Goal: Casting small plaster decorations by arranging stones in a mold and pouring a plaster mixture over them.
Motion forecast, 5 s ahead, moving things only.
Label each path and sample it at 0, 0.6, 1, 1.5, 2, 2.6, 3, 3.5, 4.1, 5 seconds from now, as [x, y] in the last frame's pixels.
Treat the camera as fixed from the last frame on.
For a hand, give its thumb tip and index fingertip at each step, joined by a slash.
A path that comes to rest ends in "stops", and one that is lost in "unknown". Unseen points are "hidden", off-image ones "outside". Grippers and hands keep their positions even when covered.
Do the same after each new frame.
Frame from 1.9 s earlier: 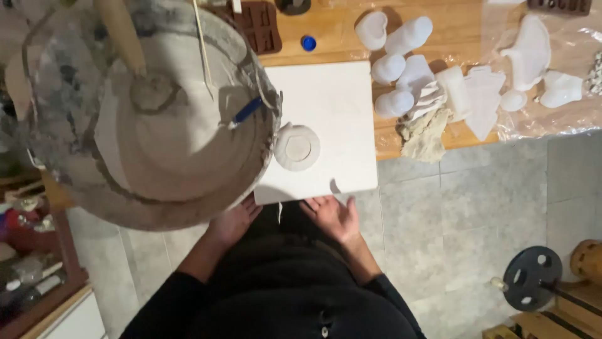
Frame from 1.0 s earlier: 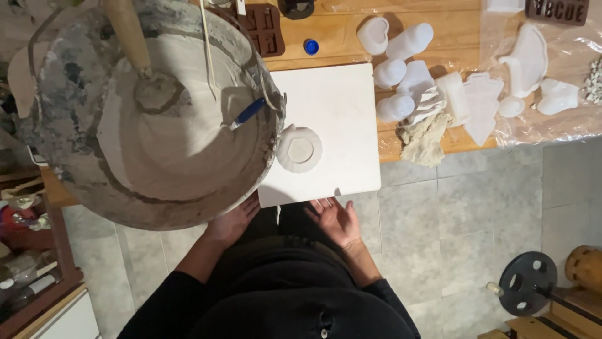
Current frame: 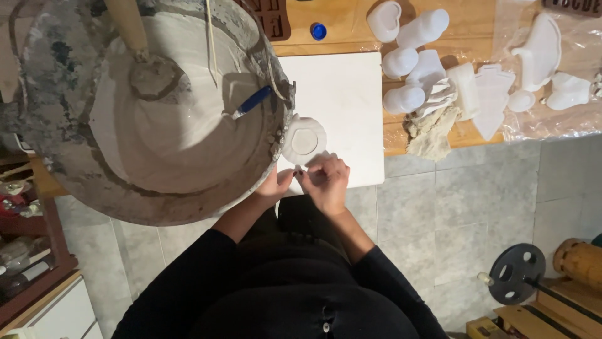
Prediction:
plaster-filled shell mold: [304, 141] [304, 141] [304, 141] [304, 141] [304, 141] [304, 141] [304, 141] [308, 150] stops
left hand: [293, 171]/[281, 148] [283, 176]/[278, 167] [282, 163]/[276, 160] [279, 166]/[271, 151] [278, 167]/[273, 151] [277, 164]/[272, 154] [281, 167]/[278, 145] [290, 163]/[288, 133] [304, 178]/[290, 136] [306, 176]/[289, 132]
right hand: [301, 172]/[312, 172] [342, 165]/[350, 139] [340, 175]/[341, 154] [352, 163]/[352, 145] [352, 159]/[350, 141] [349, 156]/[344, 139] [350, 154]/[345, 139] [351, 163]/[346, 149] [354, 145]/[352, 136] [341, 161]/[329, 141]

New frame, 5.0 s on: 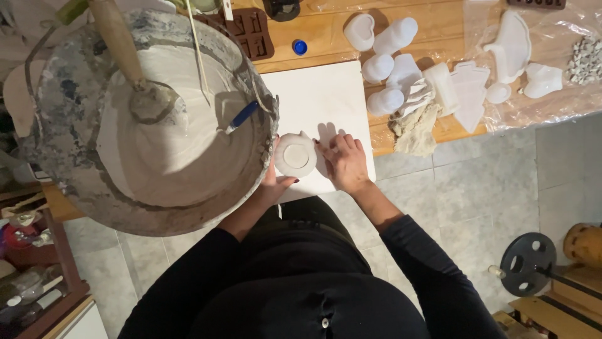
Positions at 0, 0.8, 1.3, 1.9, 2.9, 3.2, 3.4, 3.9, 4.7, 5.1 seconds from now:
left hand: [297, 180]/[275, 139] [300, 178]/[280, 140] [300, 180]/[283, 147] [296, 178]/[280, 149] [296, 178]/[282, 151] [295, 179]/[289, 135] [287, 185]/[278, 153] [244, 192]/[251, 201] [280, 182]/[280, 159] [282, 173]/[279, 145]
right hand: [329, 162]/[315, 143] [305, 132]/[325, 132] [304, 136]/[326, 134] [334, 134]/[330, 137] [329, 133]/[323, 133] [344, 142]/[338, 140] [343, 188]/[339, 191] [358, 180]/[327, 178] [348, 190]/[331, 179] [327, 204]/[319, 201]

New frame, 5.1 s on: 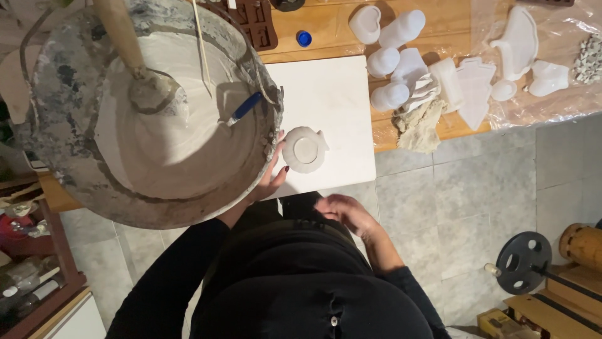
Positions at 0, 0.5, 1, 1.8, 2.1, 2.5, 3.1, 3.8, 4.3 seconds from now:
left hand: [285, 170]/[283, 141] [298, 178]/[281, 136] [297, 178]/[278, 144] [303, 172]/[299, 145] [299, 179]/[282, 147] [293, 172]/[291, 135] [288, 195]/[290, 161] [283, 194]/[285, 166] [249, 194]/[251, 191]
right hand: [328, 203]/[320, 199] [318, 142]/[301, 122] [303, 159]/[290, 139] [292, 176]/[283, 150] [301, 158]/[300, 127] [323, 172]/[325, 137] [318, 199]/[332, 166] [327, 195]/[335, 172] [340, 184]/[317, 181]

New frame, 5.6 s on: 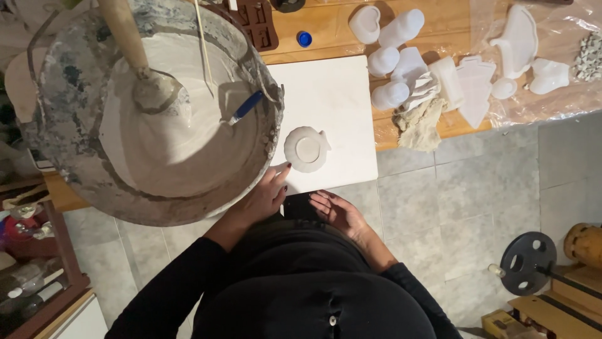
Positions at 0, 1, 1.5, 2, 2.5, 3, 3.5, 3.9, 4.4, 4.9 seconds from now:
white square board: [311, 126] [314, 127] [313, 128] [310, 131] [311, 130] [309, 131] [312, 134] [314, 136] [301, 136] [303, 137]
left hand: [284, 190]/[290, 167] [281, 201]/[278, 187] [280, 200]/[277, 188] [279, 200]/[277, 189] [270, 180]/[275, 177] [263, 178]/[268, 175] [248, 185]/[251, 194] [240, 179]/[263, 178] [229, 184]/[257, 183] [228, 181]/[255, 179]
right hand: [331, 196]/[317, 192] [345, 191]/[330, 185] [346, 191]/[328, 181] [346, 188]/[323, 185] [343, 194]/[328, 182] [343, 191]/[325, 178] [356, 192]/[329, 181] [363, 193]/[333, 182] [347, 185]/[324, 176] [347, 187]/[320, 181]

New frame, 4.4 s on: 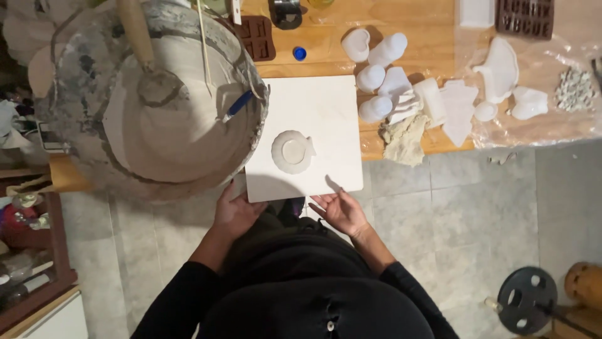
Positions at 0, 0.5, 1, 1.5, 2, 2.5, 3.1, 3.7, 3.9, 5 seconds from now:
plaster-filled shell mold: [293, 152] [293, 152] [293, 152] [293, 152] [293, 152] [293, 152] [293, 152] [293, 152] [293, 152] [307, 126]
left hand: [232, 181]/[259, 182] [231, 178]/[257, 178] [235, 168]/[260, 174] [235, 163]/[256, 167] [236, 167]/[256, 174] [231, 169]/[253, 178] [233, 177]/[252, 179] [229, 177]/[246, 181] [231, 183]/[243, 186] [299, 168]/[287, 119]
right hand: [345, 185]/[323, 177] [344, 187]/[319, 181] [346, 191]/[329, 189] [334, 197]/[317, 190] [330, 197]/[314, 187] [338, 192]/[319, 182] [343, 197]/[323, 184] [339, 197]/[322, 183] [338, 195]/[319, 182] [336, 164]/[337, 159]

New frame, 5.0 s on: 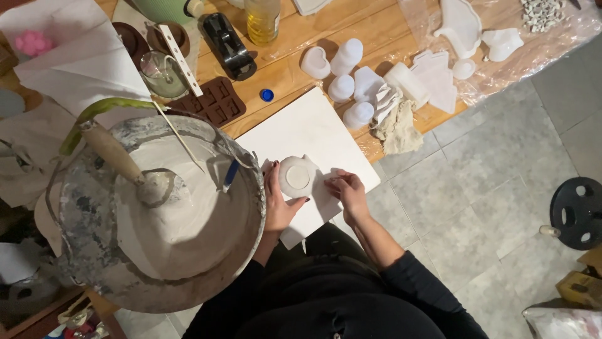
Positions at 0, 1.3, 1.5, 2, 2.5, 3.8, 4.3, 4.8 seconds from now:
plaster-filled shell mold: [297, 176] [310, 190] [312, 191] [308, 188] [308, 187] [306, 191] [310, 197] [310, 197]
left hand: [306, 200]/[276, 163] [310, 213]/[293, 170] [309, 213]/[290, 172] [302, 208]/[287, 171] [310, 210]/[284, 174] [294, 208]/[279, 179] [313, 212]/[293, 173] [316, 219]/[291, 183]
right hand: [338, 179]/[337, 173] [339, 172]/[334, 167] [345, 171]/[339, 161] [337, 180]/[326, 167] [341, 167]/[335, 161] [333, 168]/[327, 158] [341, 160]/[334, 155] [338, 161]/[332, 152]

